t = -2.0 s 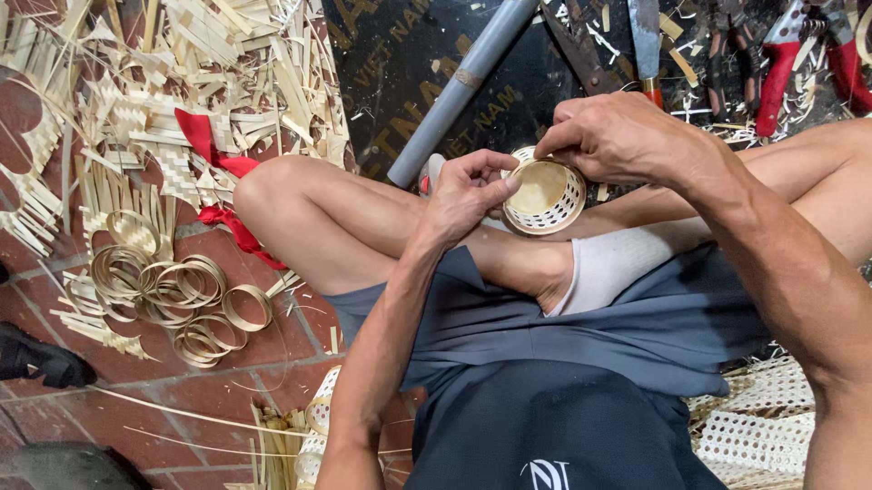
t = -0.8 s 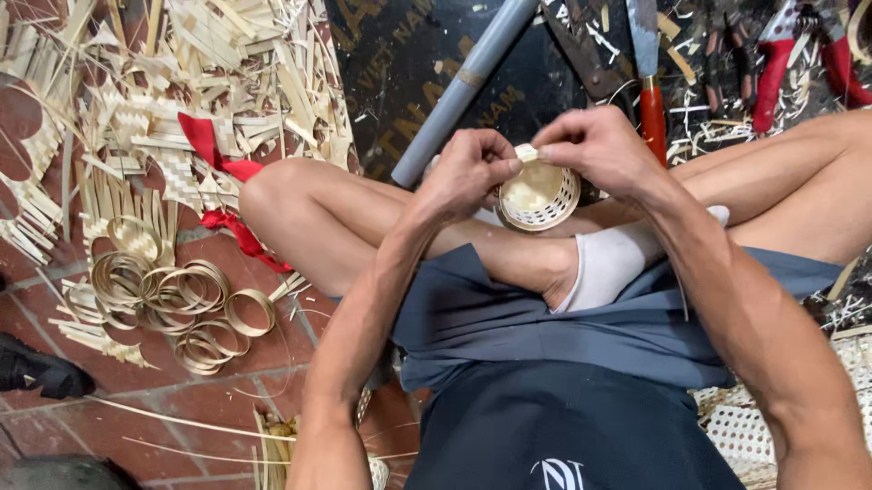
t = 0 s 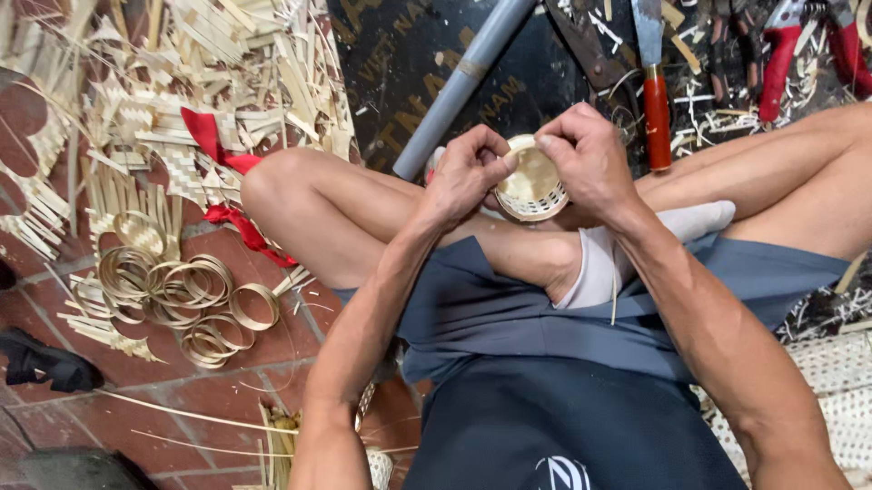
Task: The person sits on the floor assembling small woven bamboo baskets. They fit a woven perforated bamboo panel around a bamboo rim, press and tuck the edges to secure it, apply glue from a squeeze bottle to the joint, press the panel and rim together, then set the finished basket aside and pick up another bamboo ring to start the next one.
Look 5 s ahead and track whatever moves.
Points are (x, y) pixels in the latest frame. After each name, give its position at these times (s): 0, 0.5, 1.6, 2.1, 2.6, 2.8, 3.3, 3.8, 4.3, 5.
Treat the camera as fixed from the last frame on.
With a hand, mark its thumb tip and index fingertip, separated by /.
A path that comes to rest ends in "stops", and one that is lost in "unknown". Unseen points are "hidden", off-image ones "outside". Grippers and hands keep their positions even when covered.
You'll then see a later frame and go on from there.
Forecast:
small woven bamboo basket: (531, 181) (522, 175) (547, 180) (553, 161) (554, 165) (566, 186) (573, 184) (568, 192) (570, 188) (560, 195)
thin bamboo strip: (614, 286) (588, 261) (527, 145) (584, 99) (575, 97) (596, 97) (555, 164) (560, 178) (556, 164) (545, 160)
left hand: (516, 156)/(509, 154) (501, 152)/(498, 150) (518, 152)/(517, 154) (530, 177)/(526, 178) (530, 175)/(524, 176) (535, 182)/(530, 180) (540, 189)/(536, 182) (553, 195)/(540, 184) (547, 185)/(536, 181) (542, 167)/(534, 164)
right hand: (541, 139)/(542, 138) (545, 141)/(542, 137) (539, 141)/(552, 120) (527, 160)/(528, 162) (527, 158)/(526, 161) (574, 166)/(569, 156) (568, 155)/(573, 149) (571, 175)/(575, 170) (569, 158)/(579, 152) (559, 149)/(564, 135)

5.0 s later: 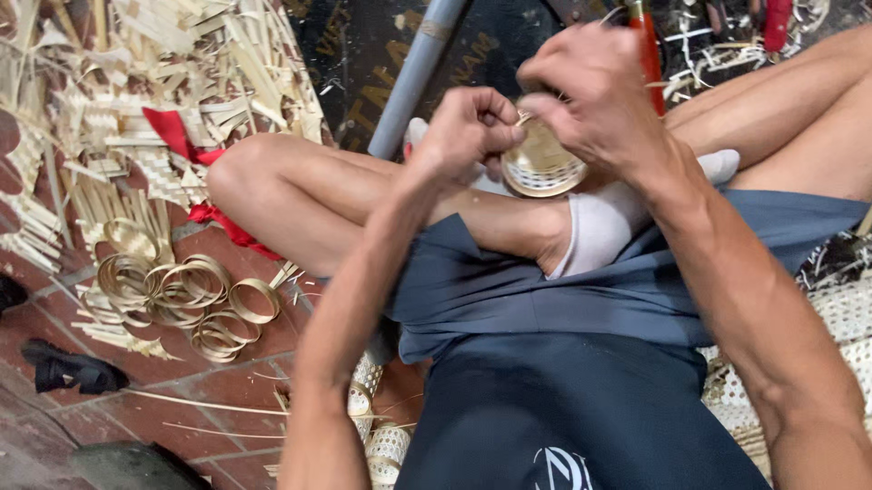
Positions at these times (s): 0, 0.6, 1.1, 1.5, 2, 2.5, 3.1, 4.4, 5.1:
small woven bamboo basket: (544, 155) (545, 113) (554, 141) (565, 144) (560, 148) (554, 149) (550, 157) (542, 150) (540, 156)
thin bamboo strip: (525, 117) (544, 56) (564, 48) (537, 125) (550, 118) (535, 123) (539, 131) (542, 114) (538, 119)
left hand: (524, 126)/(515, 124) (522, 149)/(516, 142) (526, 147)/(518, 146) (530, 151)/(522, 145) (548, 126)/(541, 129) (525, 135)/(522, 131) (534, 140)/(528, 141) (512, 137)/(513, 133) (520, 128)/(519, 128)
right hand: (535, 102)/(539, 86) (514, 122)/(517, 127) (551, 135)/(542, 127) (556, 109)/(590, 100) (559, 111)/(576, 111) (548, 109)/(554, 99) (548, 130)/(559, 122) (584, 94)/(588, 89) (555, 118)/(564, 117)

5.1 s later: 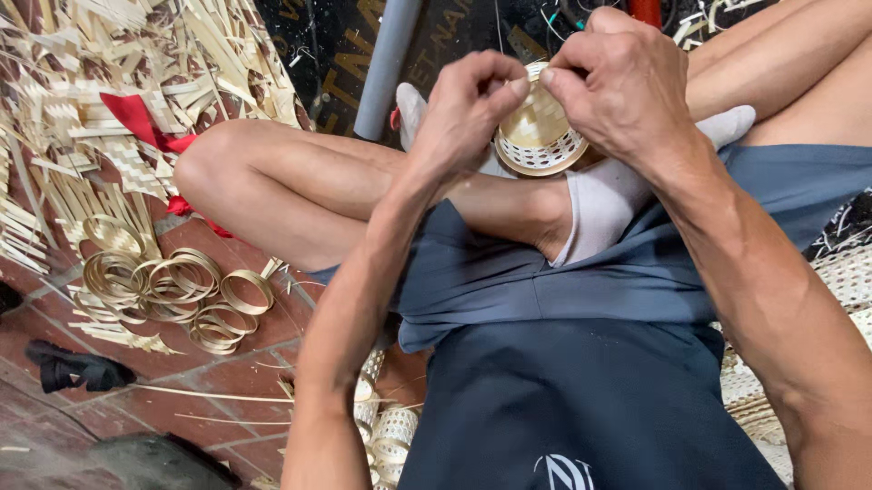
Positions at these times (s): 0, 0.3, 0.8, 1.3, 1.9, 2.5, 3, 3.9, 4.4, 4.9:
small woven bamboo basket: (538, 122) (534, 121) (532, 116) (535, 115) (531, 115) (534, 108) (575, 209) (469, 170) (528, 74) (530, 80)
thin bamboo strip: (534, 79) (531, 71) (514, 78) (521, 73) (523, 76) (525, 65) (557, 149) (452, 130) (507, 33) (508, 43)
left hand: (514, 91)/(513, 91) (510, 94)/(509, 94) (499, 100)/(498, 100) (499, 99)/(498, 99) (504, 90)/(499, 97) (504, 87)/(506, 86) (522, 183)/(529, 179) (435, 173)/(437, 161) (492, 67)/(492, 66) (494, 65)/(494, 69)
right hand: (554, 77)/(564, 75) (570, 64)/(567, 47) (541, 77)/(541, 60) (552, 61)/(556, 53) (548, 73)/(568, 71) (545, 55)/(550, 54) (587, 139)/(602, 131) (478, 115)/(463, 75) (520, 21)/outside (524, 29)/(543, 20)

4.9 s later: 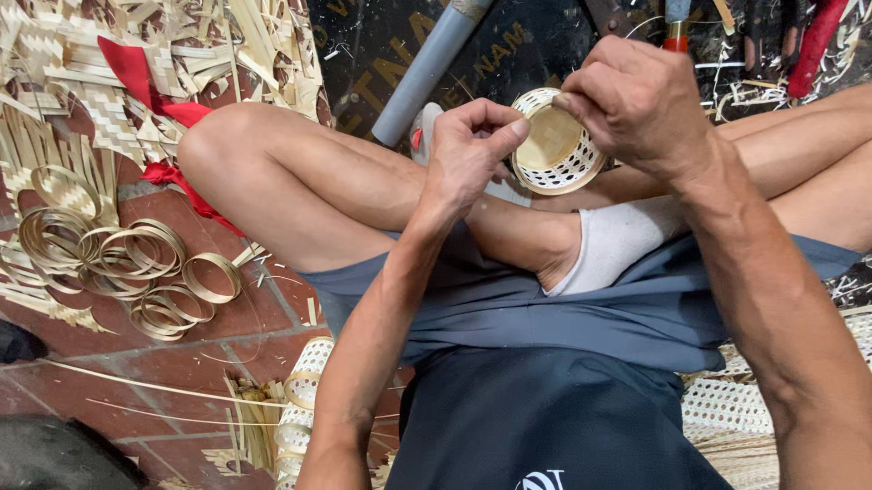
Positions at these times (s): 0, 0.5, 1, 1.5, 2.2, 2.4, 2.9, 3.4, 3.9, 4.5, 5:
small woven bamboo basket: (556, 143) (555, 146) (564, 162) (569, 167) (565, 169) (567, 167) (566, 169) (569, 170) (558, 171) (564, 170) (544, 118)
thin bamboo strip: (542, 106) (540, 109) (552, 131) (565, 131) (561, 131) (564, 131) (570, 130) hidden hidden hidden hidden
left hand: (525, 122)/(522, 123) (527, 124)/(528, 110) (539, 141)/(540, 140) (551, 136)/(545, 142) (548, 133)/(548, 139) (552, 132)/(547, 140) (554, 135)/(554, 131) (551, 132)/(548, 132) (533, 137)/(539, 123) (528, 156)/(535, 125) (507, 141)/(499, 93)
right hand: (561, 99)/(580, 97) (566, 104)/(588, 99) (570, 126)/(585, 126) (577, 131)/(588, 129) (579, 134)/(596, 130) (577, 132)/(597, 129) (580, 141)/(594, 139) (610, 105)/(614, 79) (565, 123)/(563, 115) (574, 139)/(574, 122) (590, 110)/(590, 99)

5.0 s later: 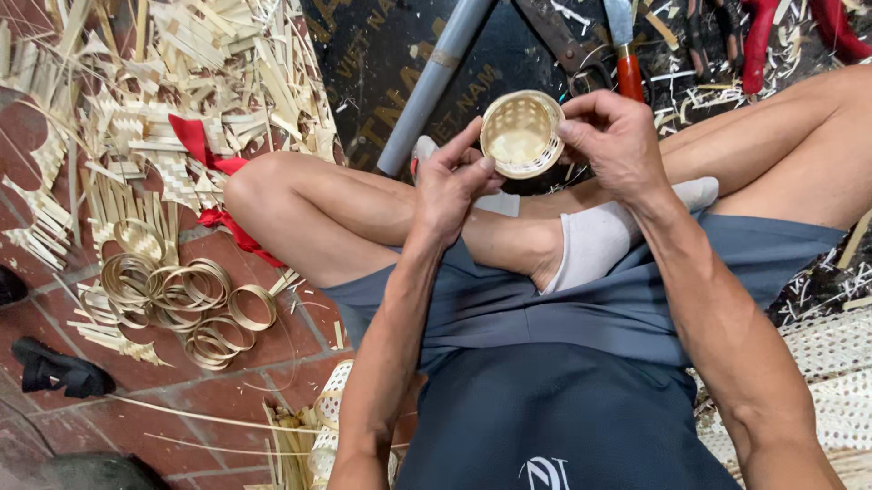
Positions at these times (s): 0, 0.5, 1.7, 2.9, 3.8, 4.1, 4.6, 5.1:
small woven bamboo basket: (522, 135) (524, 135) (573, 127) (580, 225) (579, 239) (580, 247) (571, 283) (572, 284)
glue squeeze bottle with red nozzle: hidden hidden hidden (698, 282) (679, 286) (673, 290) (750, 259) (740, 258)
left hand: (491, 157)/(483, 119) (489, 158)/(485, 122) (589, 174)/(560, 75) (578, 290)/(535, 156) (584, 297)/(538, 173) (584, 307)/(537, 182) (572, 328)/(532, 214) (572, 334)/(533, 214)
right hand: (560, 123)/(560, 114) (563, 128)/(565, 122) outside (688, 302)/(706, 235) (673, 315)/(661, 244) (667, 314)/(663, 250) (723, 279)/(751, 215) (712, 274)/(734, 212)

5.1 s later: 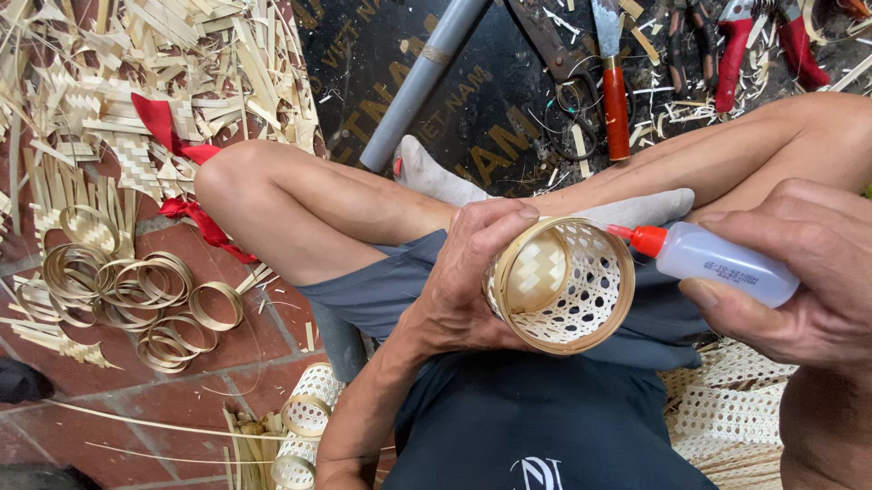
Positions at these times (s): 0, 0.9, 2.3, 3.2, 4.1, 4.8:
small woven bamboo basket: (560, 284) (546, 238) (541, 259) (547, 263) (584, 297) (585, 316)
glue squeeze bottle with red nozzle: (714, 263) (695, 343) (765, 300) (757, 290) (648, 319) hidden
left hand: (557, 335)/(527, 215) (555, 293)/(501, 174) (546, 263)/(481, 211) (557, 280)/(494, 210) (574, 304)/(559, 239) (573, 327)/(565, 280)
right hand: (688, 278)/(710, 220) (669, 356)/(688, 296) (745, 322)/(761, 248) (731, 311)/(756, 245) (692, 370)/(652, 325) (625, 403)/(599, 319)

